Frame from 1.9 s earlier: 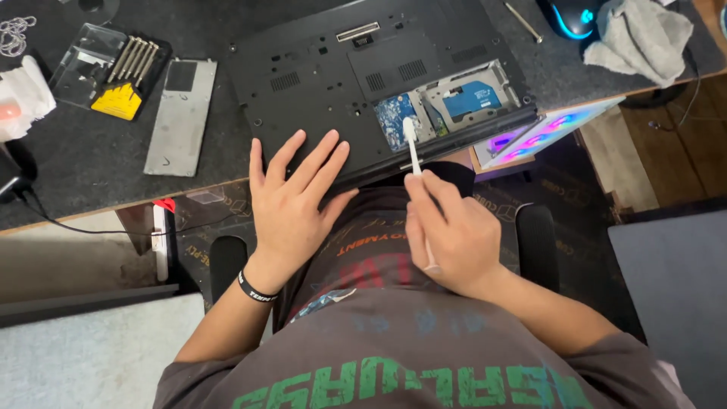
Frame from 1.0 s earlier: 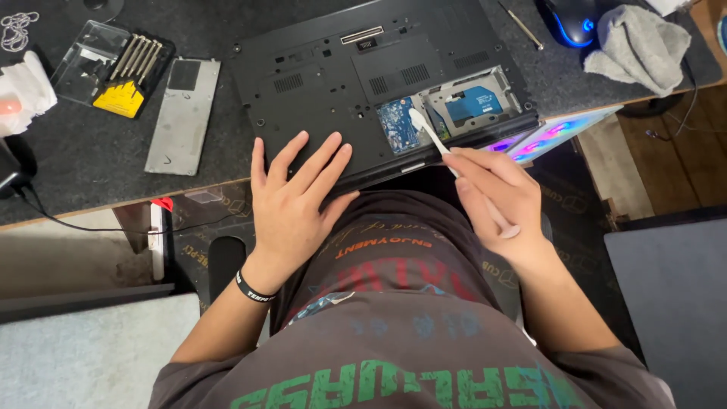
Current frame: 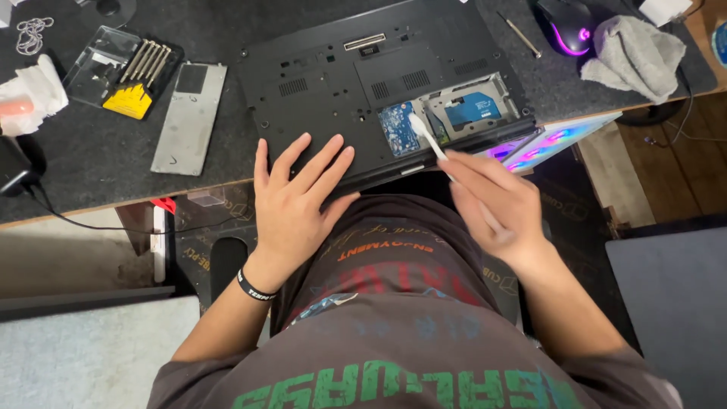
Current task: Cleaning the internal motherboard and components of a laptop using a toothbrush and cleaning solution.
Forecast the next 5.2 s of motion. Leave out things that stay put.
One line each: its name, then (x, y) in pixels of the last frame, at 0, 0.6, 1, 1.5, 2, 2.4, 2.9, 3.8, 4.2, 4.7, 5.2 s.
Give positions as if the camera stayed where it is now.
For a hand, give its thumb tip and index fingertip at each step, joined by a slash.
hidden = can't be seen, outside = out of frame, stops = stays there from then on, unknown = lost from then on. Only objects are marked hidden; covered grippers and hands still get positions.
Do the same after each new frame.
white toothbrush: (458, 178) (523, 150) (559, 123) (535, 100) (445, 113) (450, 100) (457, 110) (466, 109) (480, 116) (475, 136) (468, 135)
left hand: (354, 193)/(351, 148) (345, 193)/(344, 147) (329, 190)/(331, 144) (329, 187)/(329, 140) (329, 187)/(328, 140) (330, 186)/(328, 140) (331, 187)/(330, 141) (349, 194)/(347, 151) (355, 208)/(343, 165) (389, 254)/(390, 232) (392, 256)/(398, 237)
right hand: (454, 182)/(443, 161) (538, 168)/(535, 139) (581, 178)/(577, 129) (627, 151)/(544, 117) (451, 124)/(438, 112) (463, 104)/(440, 98) (478, 114)/(445, 104) (491, 120)/(450, 105) (505, 127)/(464, 110) (479, 154)/(469, 128) (472, 141)/(456, 135)

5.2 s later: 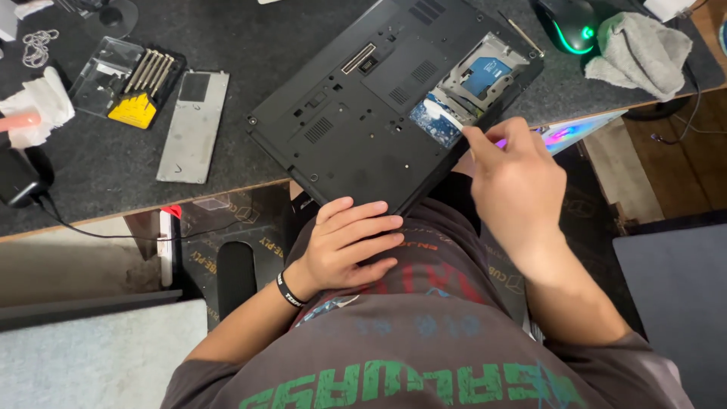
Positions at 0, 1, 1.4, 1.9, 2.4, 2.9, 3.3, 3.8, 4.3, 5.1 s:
white toothbrush: (473, 136) (463, 98) (465, 98) (473, 100) (461, 103) (462, 100) (464, 105) (457, 108) (484, 98) (491, 133)
left hand: (399, 260)/(404, 240) (330, 225)/(332, 210) (329, 220)/(331, 206) (330, 219)/(335, 203) (349, 208)/(336, 197) (349, 207)/(335, 196) (348, 207)/(336, 196) (348, 206)/(336, 196) (349, 207)/(336, 196) (382, 238)/(384, 223)
right hand: (477, 142)/(461, 137) (457, 102)/(447, 93) (456, 99)/(444, 93) (469, 97)/(455, 89) (458, 102)/(444, 94) (457, 100)/(445, 94) (459, 104)/(446, 97) (454, 108)/(442, 100) (479, 99)/(473, 86) (499, 153)/(497, 138)

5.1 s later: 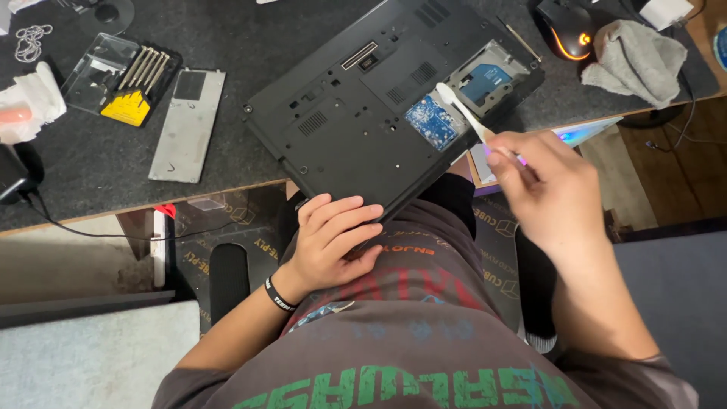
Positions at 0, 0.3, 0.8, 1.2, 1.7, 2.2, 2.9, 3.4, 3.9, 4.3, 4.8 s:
white toothbrush: (488, 137) (457, 156) (501, 100) (458, 103) (469, 100) (471, 99) (475, 104) (488, 121) (481, 130) (490, 125) (471, 126)
left hand: (377, 241)/(379, 226) (384, 242)/(384, 224) (345, 225)/(350, 221) (315, 216)/(322, 204) (317, 216)/(325, 205) stops
right hand: (495, 158)/(494, 143) (459, 162)/(458, 158) (509, 117)/(519, 79) (457, 110)/(459, 96) (462, 106)/(464, 93) (464, 101)/(464, 90) (475, 111)/(473, 102) (483, 121)/(486, 106) (483, 131)/(485, 116) (483, 127)/(483, 113) (474, 128)/(475, 117)

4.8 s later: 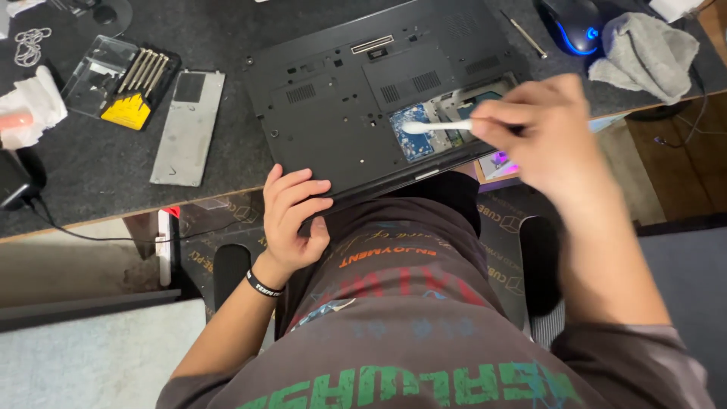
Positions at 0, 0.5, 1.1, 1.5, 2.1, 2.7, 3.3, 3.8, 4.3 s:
white toothbrush: (476, 124) (465, 111) (514, 136) (508, 133) (410, 167) (402, 166) (451, 171) (452, 160) (441, 149)
black laptop with open bottom compartment: (387, 98) (389, 96) (398, 100) (398, 99) (396, 98) (398, 100) (403, 95) (415, 106) (413, 103)
left hand: (323, 214)/(329, 202) (328, 220)/(336, 205) (380, 241)/(373, 208) (381, 233)/(373, 206) (378, 230)/(373, 211) (379, 230)/(370, 205) (387, 215)/(388, 176) (385, 236)/(389, 176) (385, 239)/(384, 176)
right hand: (479, 126)/(480, 115) (469, 112)/(466, 100) (526, 150)/(534, 141) (496, 243)/(494, 170) (373, 212)/(389, 168) (381, 205)/(387, 169) (427, 219)/(452, 168) (443, 201)/(449, 160) (420, 192)/(436, 150)

